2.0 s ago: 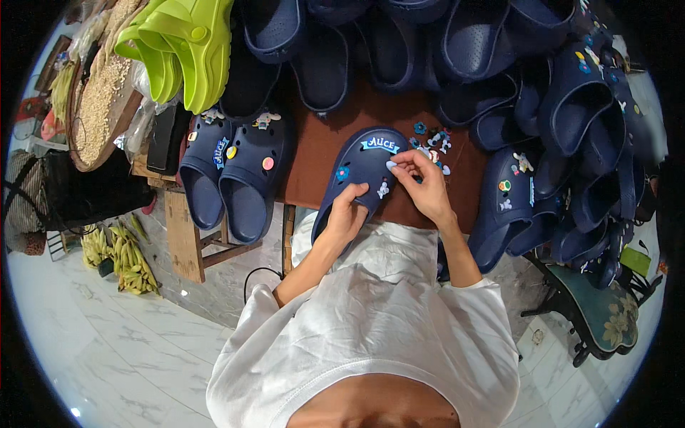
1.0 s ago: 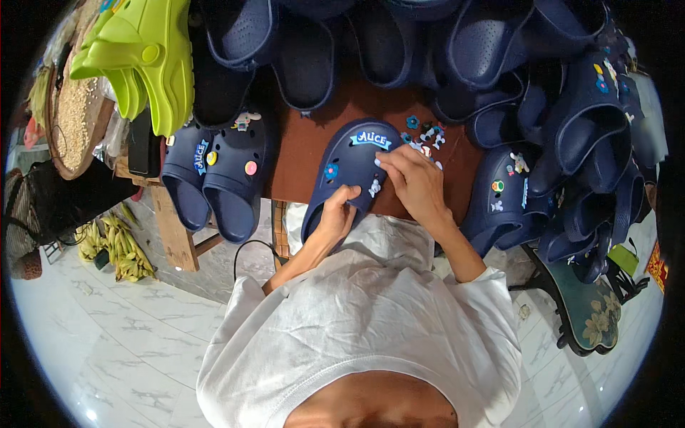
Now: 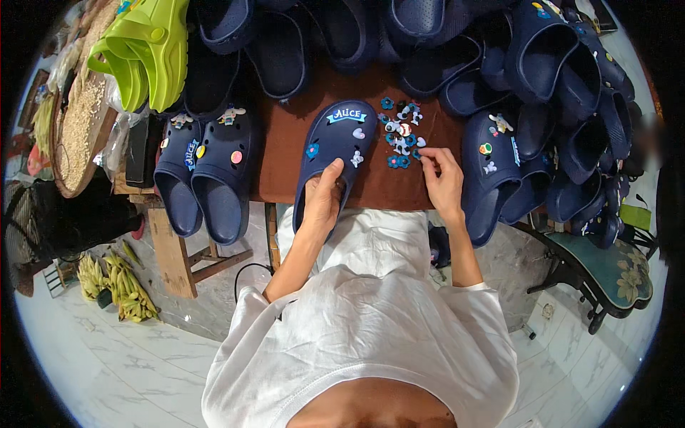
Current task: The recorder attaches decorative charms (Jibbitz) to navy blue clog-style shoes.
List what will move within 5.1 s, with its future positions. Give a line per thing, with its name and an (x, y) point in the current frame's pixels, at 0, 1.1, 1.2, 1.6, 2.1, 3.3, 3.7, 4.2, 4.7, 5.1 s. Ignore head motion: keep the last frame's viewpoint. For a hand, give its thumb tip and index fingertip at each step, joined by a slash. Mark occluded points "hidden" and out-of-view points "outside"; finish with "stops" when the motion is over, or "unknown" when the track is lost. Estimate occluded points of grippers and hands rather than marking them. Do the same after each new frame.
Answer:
lavender heart charm: (359, 134) (359, 137) (360, 136) (360, 137) (361, 136) (359, 136) (363, 140) (362, 141) (371, 146) hidden
lavender heart charm: (417, 155) (393, 150) (381, 152) (361, 154) (364, 150) (358, 150) (359, 153) (357, 153) (368, 160) hidden
small blue and pink round charm: hidden hidden hidden hidden hidden hidden hidden hidden (418, 151) (377, 155)
left hand: (336, 163)/(339, 156) (342, 169)/(345, 163) (350, 168)/(348, 157) (359, 168)/(354, 158) (361, 167)/(353, 158) (358, 166)/(357, 161) (357, 167)/(356, 162) (334, 168)/(339, 176) (312, 167)/(323, 154) (331, 179)/(325, 158)
right hand: (426, 159)/(423, 152) (399, 151)/(396, 146) (387, 153)/(381, 145) (374, 170)/(363, 155) (372, 149)/(367, 143) (366, 148)/(361, 140) (368, 166)/(362, 146) (402, 162)/(402, 151) (418, 155)/(422, 147) (385, 156)/(383, 147)

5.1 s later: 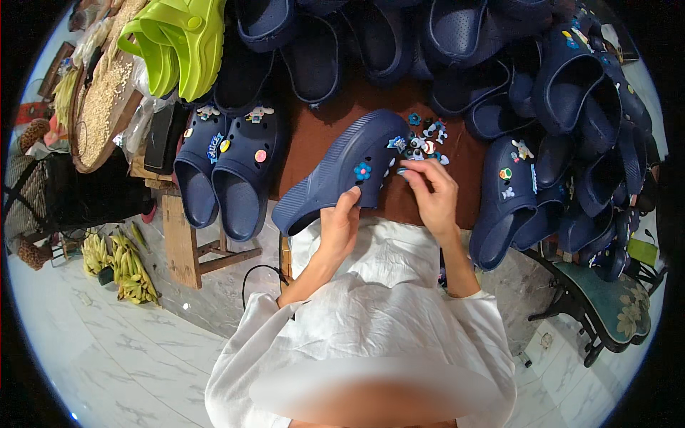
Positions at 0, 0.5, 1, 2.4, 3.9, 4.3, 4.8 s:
small blue and pink round charm: (402, 170) (382, 167) (382, 168) (341, 148) (381, 150) (383, 156) (378, 157)
lavender bow charm: (444, 159) (444, 159) hidden (445, 160) (374, 180) (372, 179) (366, 179)
left hand: (354, 189)/(351, 167) (363, 196)/(359, 173) (365, 193)/(365, 177) (327, 168)/(327, 158) (354, 180)/(361, 169) (368, 185)/(362, 171) (364, 180)/(355, 165)
right hand: (410, 172)/(409, 162) (387, 167)/(389, 161) (388, 169)/(392, 165) (445, 166)/(449, 158) (386, 181)/(383, 171) (385, 182)/(383, 174) (383, 188)/(380, 176)

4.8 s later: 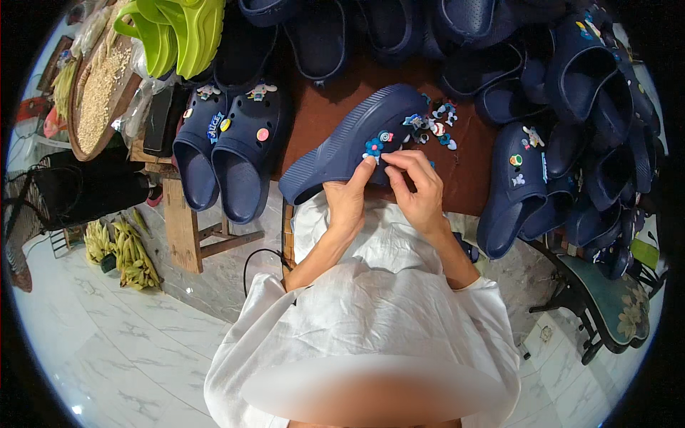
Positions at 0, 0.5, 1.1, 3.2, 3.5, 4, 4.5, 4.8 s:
navy clog with ALICE banner and blue flower: (354, 142) (358, 144) (361, 139) (567, 16) outside outside outside outside
lavender bow charm: (372, 158) (373, 159) (372, 154) outside hidden hidden hidden hidden
left hand: (370, 160)/(362, 145) (360, 158)/(364, 153) (359, 150)/(360, 140) (439, 180)/(446, 168) (395, 180)/(400, 171) (316, 164)/(317, 154) (243, 165)/(236, 157) (250, 151)/(252, 142)
right hand: (391, 169)/(388, 156) (385, 171)/(389, 158) (393, 166)/(396, 155) (543, 103)/(533, 79) (545, 7)/(529, 8) outside (554, 6)/outside (552, 41)/(547, 34)

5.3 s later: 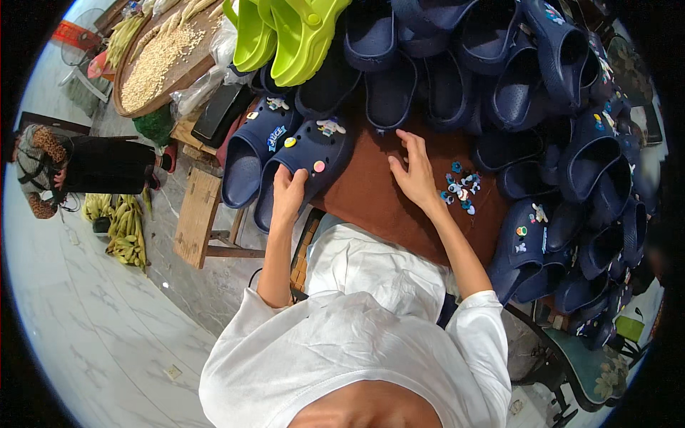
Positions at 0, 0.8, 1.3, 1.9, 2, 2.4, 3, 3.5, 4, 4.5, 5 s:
navy clog with white puppy and round charms: (303, 169) (387, 205) (406, 205) stops
blue flower charm: hidden (465, 205) (465, 205) (464, 205) (457, 201) (440, 191) stops
left hand: (303, 170)/(304, 157) (383, 221)/(377, 199) (387, 221)/(392, 204) (393, 197)/(404, 190) (393, 191)/(405, 187) (396, 189)/(410, 188) (400, 190)/(413, 188) (400, 189)/(413, 188) (399, 190)/(412, 188) (395, 194)/(407, 192) (390, 226)/(402, 207)
right hand: (394, 159)/(399, 136) (473, 205)/(476, 198) (469, 212)/(473, 205) (462, 211)/(468, 209) (456, 208)/(462, 207) (437, 204)/(441, 200) (438, 203)/(442, 194) (434, 211)/(436, 192) (437, 205)/(445, 193) (473, 203)/(472, 194) (466, 216)/(471, 209)

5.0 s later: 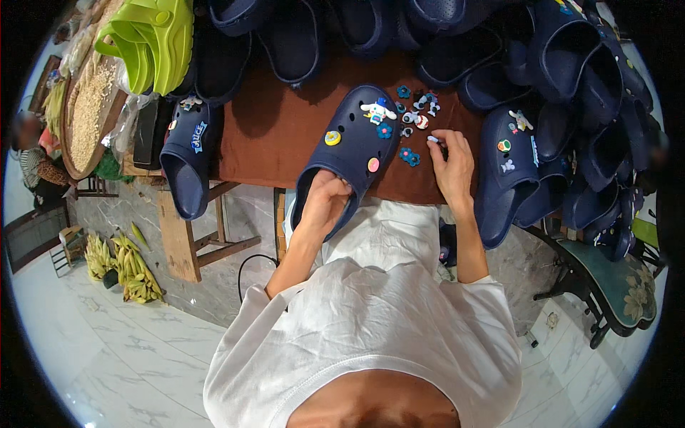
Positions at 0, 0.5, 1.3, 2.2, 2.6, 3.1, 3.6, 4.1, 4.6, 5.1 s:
lavender heart charm: (432, 139) (382, 155) stops
lavender heart charm: hidden hidden hidden hidden hidden hidden hidden (408, 133) (407, 127) (388, 161)
left hand: (343, 183)/(353, 157) (363, 177)/(369, 165) (361, 184)/(362, 163) (356, 190)/(356, 155) (358, 182)/(362, 153) (359, 177)/(365, 157) (357, 180)/(362, 162) (330, 158)/(341, 150) (321, 147)/(342, 134) (348, 170)/(352, 154)
right hand: (433, 143)/(436, 135) (386, 158)/(384, 147) (386, 159)/(387, 153) (381, 159)/(390, 156) (385, 157)/(387, 151) (387, 159)/(385, 149) (391, 165)/(390, 154) (418, 140)/(420, 133) (417, 136)/(418, 128) (394, 161)/(390, 153)

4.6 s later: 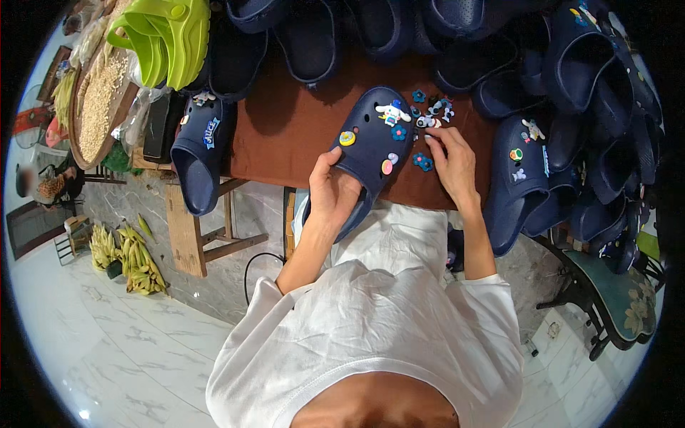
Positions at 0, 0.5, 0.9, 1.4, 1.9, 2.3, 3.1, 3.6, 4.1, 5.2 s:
blue flower charm: (398, 133) (400, 132) hidden hidden hidden hidden hidden (395, 145) stops
lavender heart charm: (393, 158) (394, 158) (392, 158) (396, 166) (399, 168) (404, 169) (399, 172) (387, 170) (382, 171) (389, 171)
lavender heart charm: (422, 132) (402, 164) (374, 133) (376, 131) (379, 130) (386, 134) (380, 133) (365, 131) (359, 133) (366, 133)
left hand: (335, 148)/(357, 135) (362, 172)/(365, 156) (347, 147)/(360, 132) (362, 168)/(366, 148) (374, 177)/(378, 146) (387, 185)/(384, 152) (378, 181)/(376, 146) (355, 176)/(359, 143) (349, 175)/(357, 146) (357, 176)/(363, 145)
right hand: (431, 141)/(432, 132) (407, 165)/(404, 157) (380, 135)/(377, 127) (383, 131)/(380, 123) (388, 129)/(388, 122) (393, 133)/(398, 129) (385, 142)/(386, 127) (448, 124)/(445, 115) (433, 132)/(432, 121) (393, 133)/(406, 116)

